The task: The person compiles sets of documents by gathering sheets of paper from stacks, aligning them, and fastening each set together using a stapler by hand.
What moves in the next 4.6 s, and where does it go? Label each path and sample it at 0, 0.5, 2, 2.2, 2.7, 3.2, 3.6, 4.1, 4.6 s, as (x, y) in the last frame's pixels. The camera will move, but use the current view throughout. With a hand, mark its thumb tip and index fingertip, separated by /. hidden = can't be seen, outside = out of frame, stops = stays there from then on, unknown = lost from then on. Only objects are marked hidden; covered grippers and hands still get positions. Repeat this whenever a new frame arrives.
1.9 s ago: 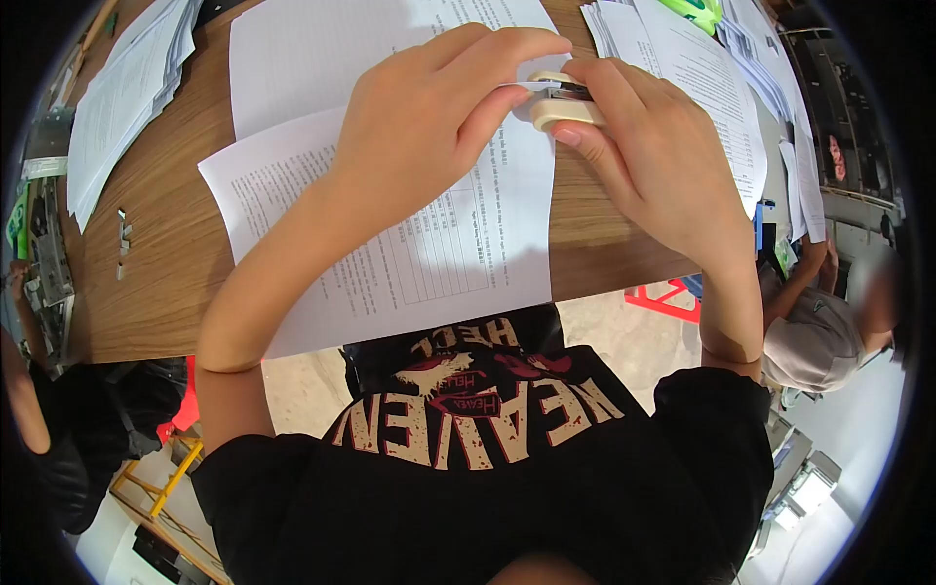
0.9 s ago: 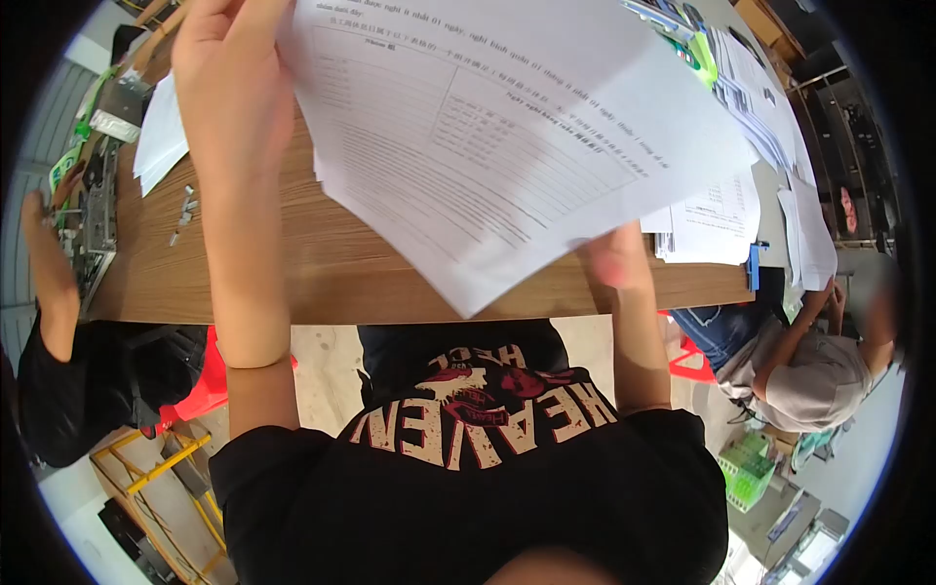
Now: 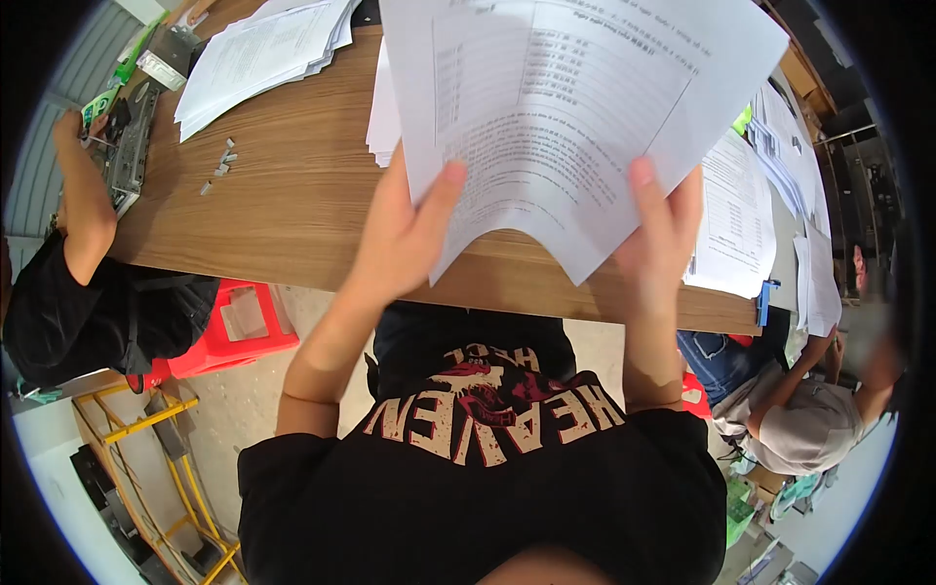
cream stapler: (646, 228) (646, 228) (646, 228) (646, 228) (646, 228) (646, 228) (646, 228) (626, 209) (642, 178)
set of printed sheets: (548, 117) (534, 105) (559, 107) (553, 114) (556, 106) (524, 146) (497, 157) (492, 212) (512, 215)
left hand: (467, 169)/(463, 128) (466, 201)/(468, 177) (443, 198)/(450, 169) (447, 202)/(457, 177) (438, 225)/(453, 200) (415, 10)/(437, 4) (434, 3)/(448, 10) (580, 155)/(583, 156) (592, 159)/(600, 158)
right hand: (634, 151)/(634, 116) (576, 195)/(574, 187) (598, 220)/(588, 182) (604, 221)/(592, 186) (648, 150)/(636, 126) (615, 200)/(606, 176) (575, 254)/(581, 215) (624, 230)/(642, 196) (634, 193)/(649, 161)

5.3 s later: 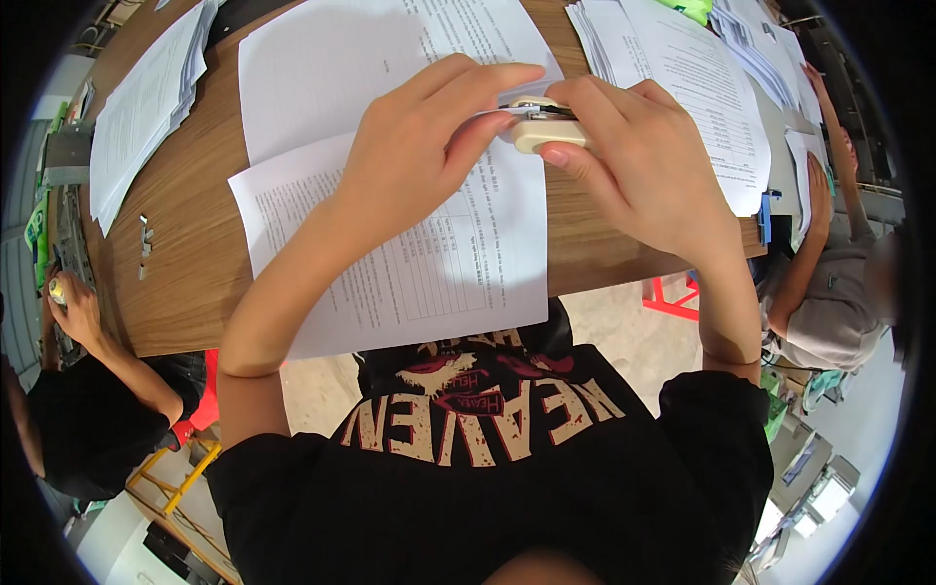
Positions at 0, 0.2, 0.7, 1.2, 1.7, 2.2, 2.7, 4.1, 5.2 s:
cream stapler: (553, 127) (552, 127) (553, 116) (601, 173) stops
set of printed sheets: (402, 238) (401, 239) (407, 239) (405, 242) (325, 62) (388, 57) (378, 31) stops
set of printed sheets: hidden hidden hidden hidden hidden hidden (726, 107) (794, 105) (369, 254)
left hand: (503, 120)/(539, 76) (491, 116)/(537, 76) (451, 126)/(439, 113) (441, 131)/(432, 120) (84, 166)/(91, 135) (247, 189)/(271, 119) (403, 146)/(443, 104) (764, 64)/(743, 31) (328, 127)/(303, 12)
right hand: (550, 150)/(568, 108) (552, 151)/(570, 114) (547, 141)/(559, 102) (542, 157)/(547, 88) unknown

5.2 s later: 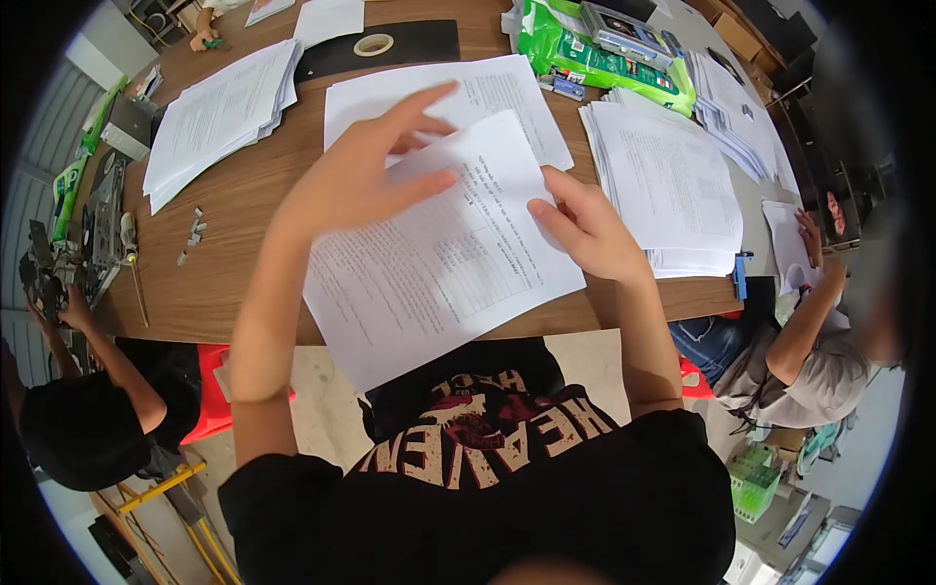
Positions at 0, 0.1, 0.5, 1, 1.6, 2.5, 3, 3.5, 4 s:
set of printed sheets: (439, 256) (467, 234) (453, 133) (431, 135) (422, 109) (438, 160) (430, 165) (450, 132) (475, 138)
left hand: (442, 160)/(438, 87) (460, 169)/(462, 137) (352, 122)/(369, 107) (366, 204)/(361, 170) (348, 192)/(355, 164) (345, 225)/(351, 182) (333, 234)/(338, 194) (376, 224)/(368, 182) (379, 237)/(369, 190)
right hand: (534, 208)/(525, 192) (565, 186)/(548, 156) (649, 219)/(592, 104) (520, 210)/(521, 186) (510, 225)/(512, 196) (555, 243)/(557, 202) (577, 200)/(606, 125) (541, 202)/(543, 147) (583, 186)/(576, 145)

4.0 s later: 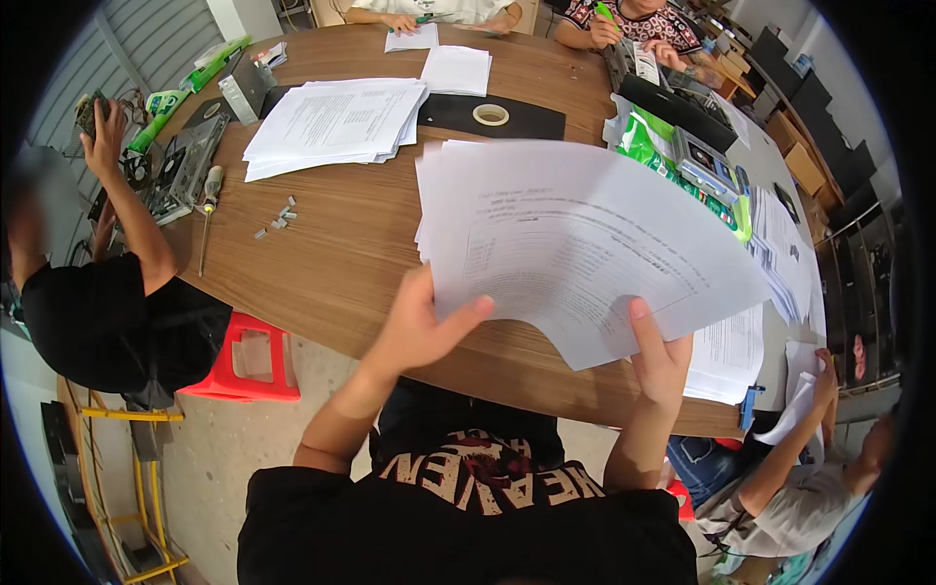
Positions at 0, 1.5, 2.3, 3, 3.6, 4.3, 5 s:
set of printed sheets: (578, 249) (556, 268) (512, 286) (530, 243) (533, 259) (539, 260) (426, 295)
left hand: (480, 296)/(483, 256) (461, 212)/(477, 176) (328, 300)/(386, 251) (406, 290)/(409, 279) (450, 343)/(452, 329) (446, 340)/(446, 333) (309, 249)/(344, 224)
right hand: (638, 303)/(642, 269) (667, 332)/(685, 249) (664, 301)/(668, 288) (584, 341)/(591, 319) (569, 363)/(576, 346) (568, 359)/(570, 349) (625, 327)/(636, 222)

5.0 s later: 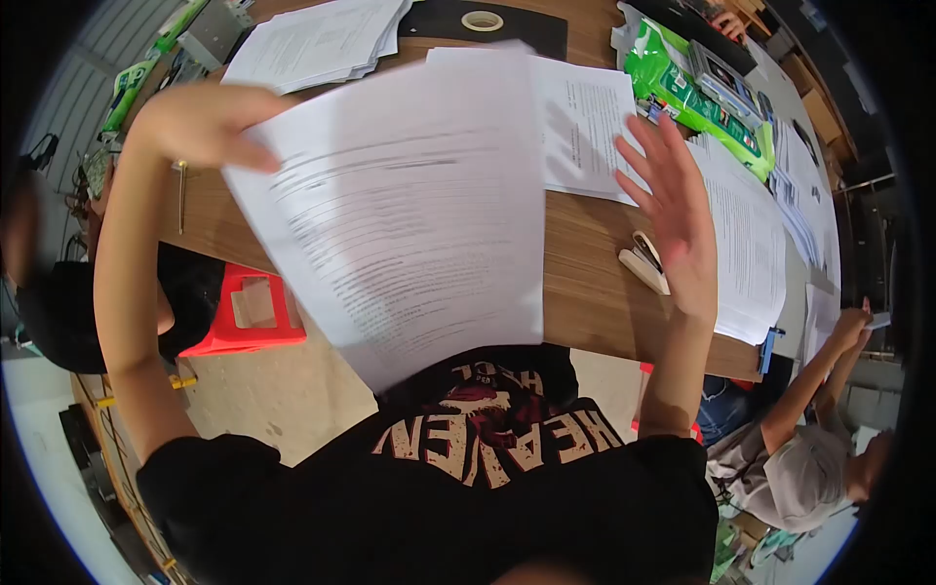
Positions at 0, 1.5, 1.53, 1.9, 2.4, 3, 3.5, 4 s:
set of printed sheets: (409, 212) (557, 150) (548, 147) (525, 124) (537, 128) (494, 212) (516, 244) (545, 244)
left hand: (263, 176)/(305, 141) (455, 180)/(470, 149) (451, 176)/(465, 146) (437, 163)/(450, 148) (478, 217)/(487, 202) (390, 131)/(398, 127) (487, 191)/(482, 188) (602, 181)/(605, 181)
right hand: (664, 248)/(668, 119) (737, 132)/(765, 55) (744, 148)/(771, 61) (607, 209)/(622, 152) (595, 236)/(597, 211) (685, 326)/(637, 202) (632, 204)/(631, 196) (636, 199)/(634, 194)

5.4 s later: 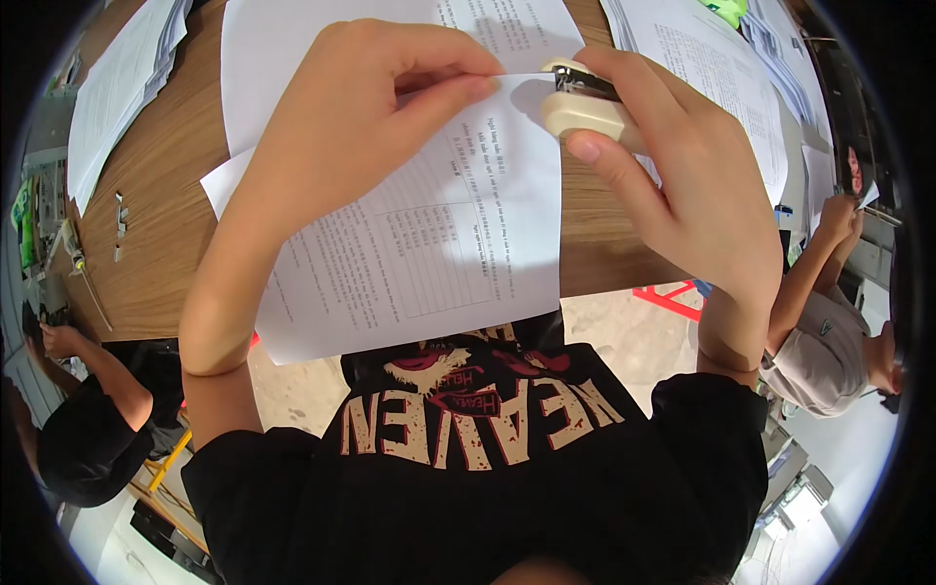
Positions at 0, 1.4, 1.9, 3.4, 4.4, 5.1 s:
cream stapler: (592, 107) (605, 153) (602, 178) stops
set of printed sheets: (402, 227) (397, 224) (401, 224) (393, 16) stops
left hand: (474, 89)/(477, 83) (465, 90)/(472, 78) (373, 152)/(417, 87) (371, 330)/(379, 245) (379, 362)/(342, 325) (413, 281)/(423, 274)
right hand: (583, 139)/(592, 71) (590, 178)/(600, 126) (553, 140)/(564, 149) (567, 279)/(555, 259) (622, 297)/(647, 317) (736, 96)/(713, 34)

